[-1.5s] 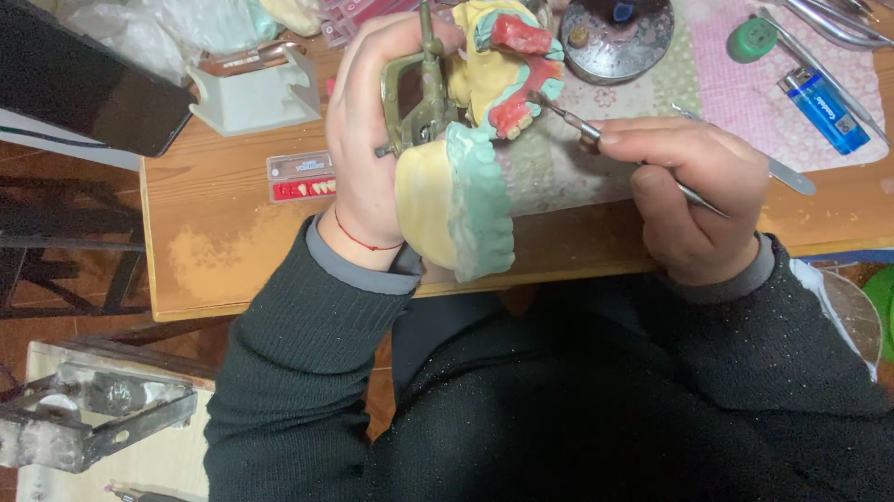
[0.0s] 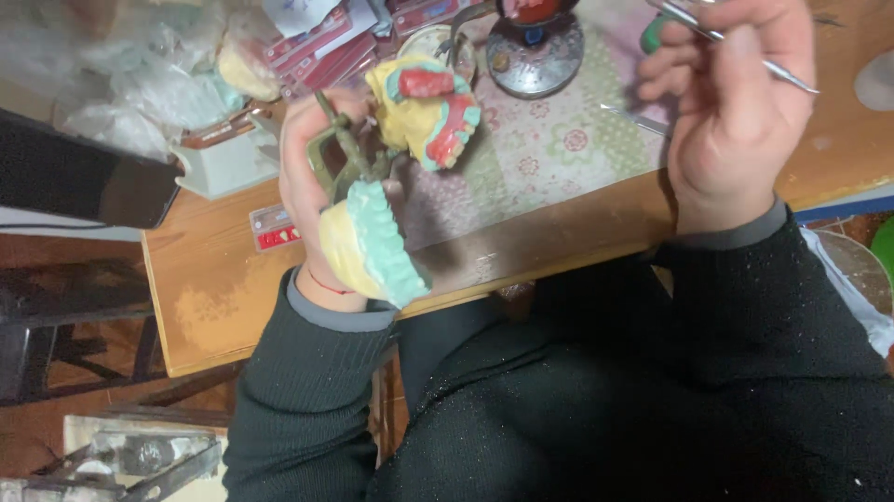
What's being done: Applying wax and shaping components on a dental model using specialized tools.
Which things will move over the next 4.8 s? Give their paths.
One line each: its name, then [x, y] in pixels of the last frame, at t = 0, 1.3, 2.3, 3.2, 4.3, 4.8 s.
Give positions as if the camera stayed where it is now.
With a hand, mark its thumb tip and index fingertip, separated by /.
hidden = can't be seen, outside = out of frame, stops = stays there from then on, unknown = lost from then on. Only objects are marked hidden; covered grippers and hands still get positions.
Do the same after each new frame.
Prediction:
brass articulator with dental casts: [380, 174] [440, 241] [431, 243] stops
double-ended metal wax spatula: [733, 45] [624, 110] stops
flat steel scalpel: [648, 123] [604, 148] [429, 199] [433, 203] [429, 210] [428, 210]
left hand: [410, 172]/[348, 118] [453, 246]/[407, 215] [462, 248]/[390, 224] stops
right hand: [747, 37]/[717, 38] [651, 154]/[638, 134] [447, 215]/[487, 199] [455, 208]/[495, 203] [451, 207]/[489, 208] [446, 210]/[489, 207]

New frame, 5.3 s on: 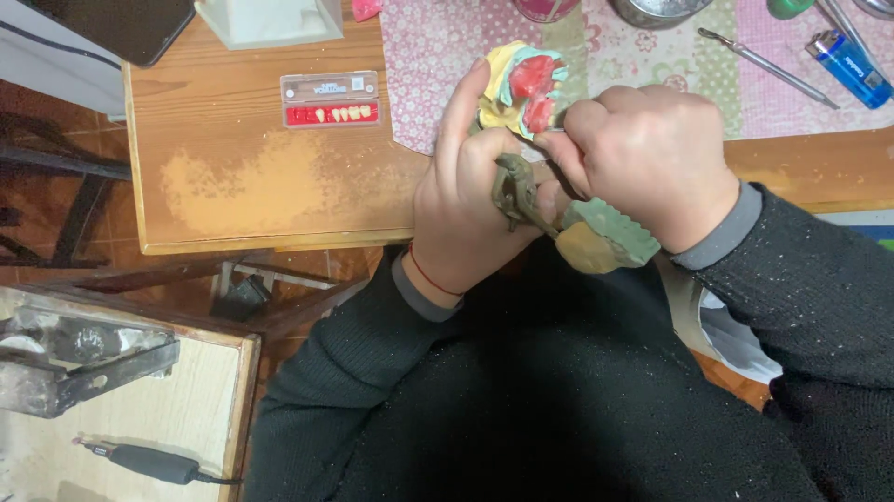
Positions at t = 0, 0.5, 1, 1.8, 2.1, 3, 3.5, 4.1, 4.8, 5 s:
brass articulator with dental casts: [538, 167] [515, 175] [506, 173] [495, 158] [532, 79] [523, 87] [531, 72] [518, 110] [570, 135] [572, 135]
double-ended metal wax spatula: [768, 67] [768, 67] [768, 67] [780, 82] [798, 70] [732, 107] [713, 108] [700, 102] [660, 90] [658, 94]
flat steel scalpel: [556, 131] hidden hidden [802, 149] stops
left hand: [569, 178]/[504, 135] [552, 185]/[496, 144] [539, 196]/[483, 153] [523, 175]/[469, 81] [564, 95]/outside [543, 94]/outside [540, 91]/outside [557, 117]/[594, 1] [540, 69]/[566, 46] [545, 70]/[565, 53]
right hand: [547, 133]/[590, 140] [729, 63]/[779, 88] outside/[792, 0] [819, 100]/[823, 99] [822, 135]/[809, 123] [594, 219]/[733, 133] [592, 205]/[708, 132] [575, 241]/[692, 158] [558, 236]/[644, 120] [560, 230]/[644, 118]

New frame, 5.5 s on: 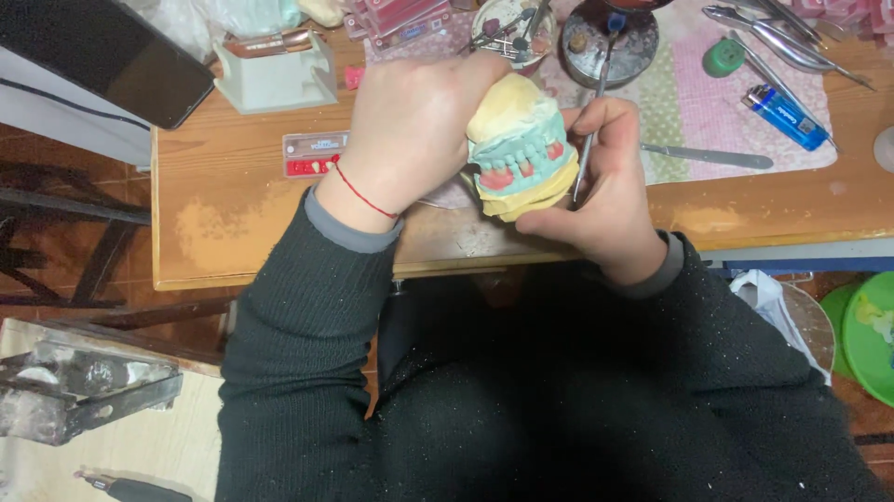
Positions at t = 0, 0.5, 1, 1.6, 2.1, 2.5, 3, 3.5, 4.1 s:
brass articulator with dental casts: [520, 146] [479, 141] [335, 77] [305, 36] [349, 81] [443, 96] [459, 92] [441, 68] [468, 88]
double-ended metal wax spatula: [592, 119] [647, 118] [618, 223] [595, 166] outside [773, 99] [693, 76] [740, 117] [828, 128]
round metal alcohol burner: [609, 43] [609, 43] [609, 43] [609, 43] [609, 43] [609, 43] [619, 46] [629, 73] [645, 74]
left hand: [481, 100]/[501, 75] [479, 120]/[511, 42] [348, 64]/[370, 0] [233, 24]/outside [349, 68]/[332, 17] [449, 45]/outside [480, 54]/outside [485, 108]/outside [499, 123]/[461, 16]
right hand: [521, 227]/[580, 134] [551, 252]/[627, 149] [568, 195]/[582, 180] [512, 274]/[574, 185] [806, 279]/[878, 274] [776, 73]/[743, 89] [729, 14]/[708, 51] [759, 79]/[721, 120] [880, 90]/[796, 128]

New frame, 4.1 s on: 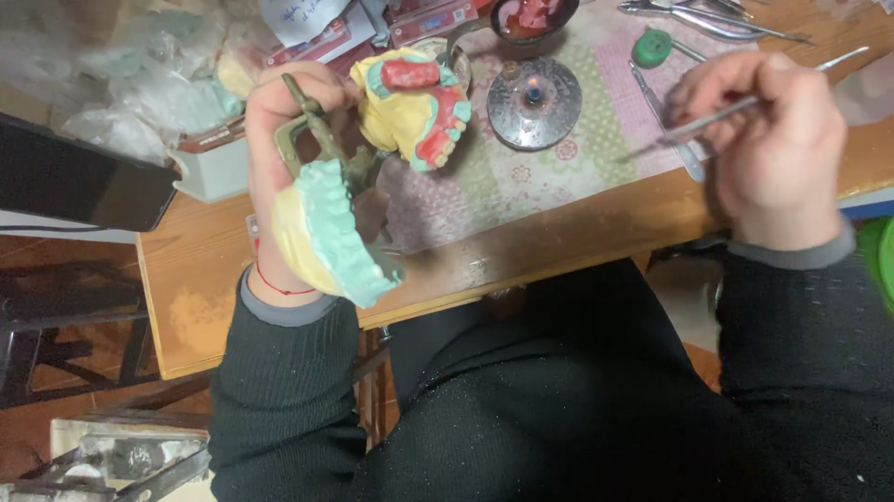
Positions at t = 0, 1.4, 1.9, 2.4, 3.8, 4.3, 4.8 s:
brass articulator with dental casts: [356, 167] [408, 179] [399, 180] [397, 179] [388, 162] [389, 160] [395, 182]
double-ended metal wax spatula: [740, 106] [662, 45] [664, 34] [565, 157] [552, 180] [595, 150] [566, 117]
left hand: [394, 190]/[332, 110] [439, 195]/[373, 127] [429, 194]/[366, 124] [422, 172]/[364, 119] [393, 141]/[354, 109] [397, 141]/[354, 111] [407, 172]/[372, 124]
right hand: [778, 61]/[711, 112] [669, 45]/[652, 53] [674, 32]/[652, 44] [575, 155]/[558, 159] [549, 176]/[533, 175] [597, 149]/[574, 139] [485, 207]/[549, 146]

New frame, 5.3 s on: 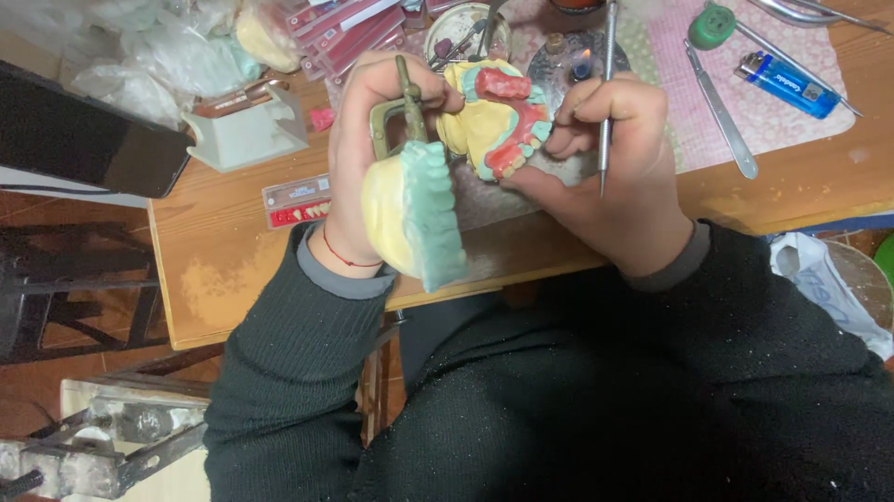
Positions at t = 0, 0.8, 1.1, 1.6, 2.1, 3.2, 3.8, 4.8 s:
brass articulator with dental casts: [440, 156] [438, 154] [429, 154] [434, 156] [430, 145] [402, 116] stops
double-ended metal wax spatula: [608, 98] [706, 24] [716, 22] [602, 156] [606, 158] [529, 184] stops
left hand: [453, 138]/[429, 104] [461, 145]/[404, 91] [449, 135]/[402, 87] [451, 138]/[403, 83] [437, 123]/[398, 87] [422, 131]/[370, 45] [412, 120]/[370, 50] [415, 127]/[373, 53]
right hand: [513, 180]/[590, 120] [727, 22]/[689, 21] [734, 29]/[703, 31] [615, 156]/[587, 151] [611, 164]/[582, 147] [553, 209]/[531, 194] [553, 211]/[531, 192] [553, 218]/[531, 195]

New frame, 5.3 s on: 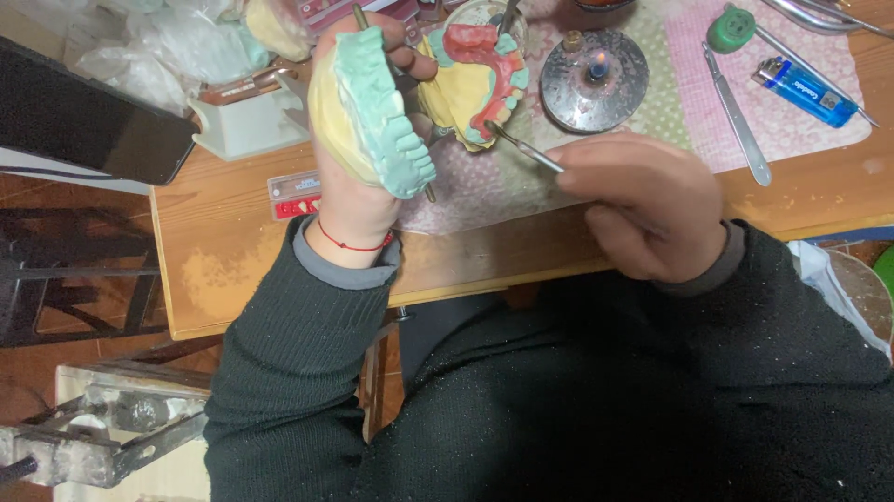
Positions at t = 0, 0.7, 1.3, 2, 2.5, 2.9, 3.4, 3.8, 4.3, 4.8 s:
brass articulator with dental casts: [413, 105] [411, 113] [406, 118] [441, 172] [410, 144] [381, 117] [444, 156] [458, 160] stops
double-ended metal wax spatula: [559, 169] [623, 151] [666, 119] [714, 63] [716, 65] [714, 63] [720, 57] [739, 15] [715, 69] [613, 155]
left hand: [433, 121]/[387, 42] [418, 133]/[388, 40] [412, 144]/[402, 52] [476, 180]/[420, 96] [440, 161]/[395, 74] [389, 130]/[383, 42] [457, 125]/[417, 76] [490, 167]/[434, 90] [486, 174]/[434, 92] [479, 174]/[428, 91]
right hand: [593, 204]/[571, 180] [644, 154]/[626, 155] [702, 117]/[679, 116] [744, 53]/[710, 62] [749, 50]/[713, 66] [750, 48]/[714, 66] [755, 42]/[722, 62] [762, 6]/[719, 18] [754, 51]/[704, 69] [629, 150]/[602, 155]

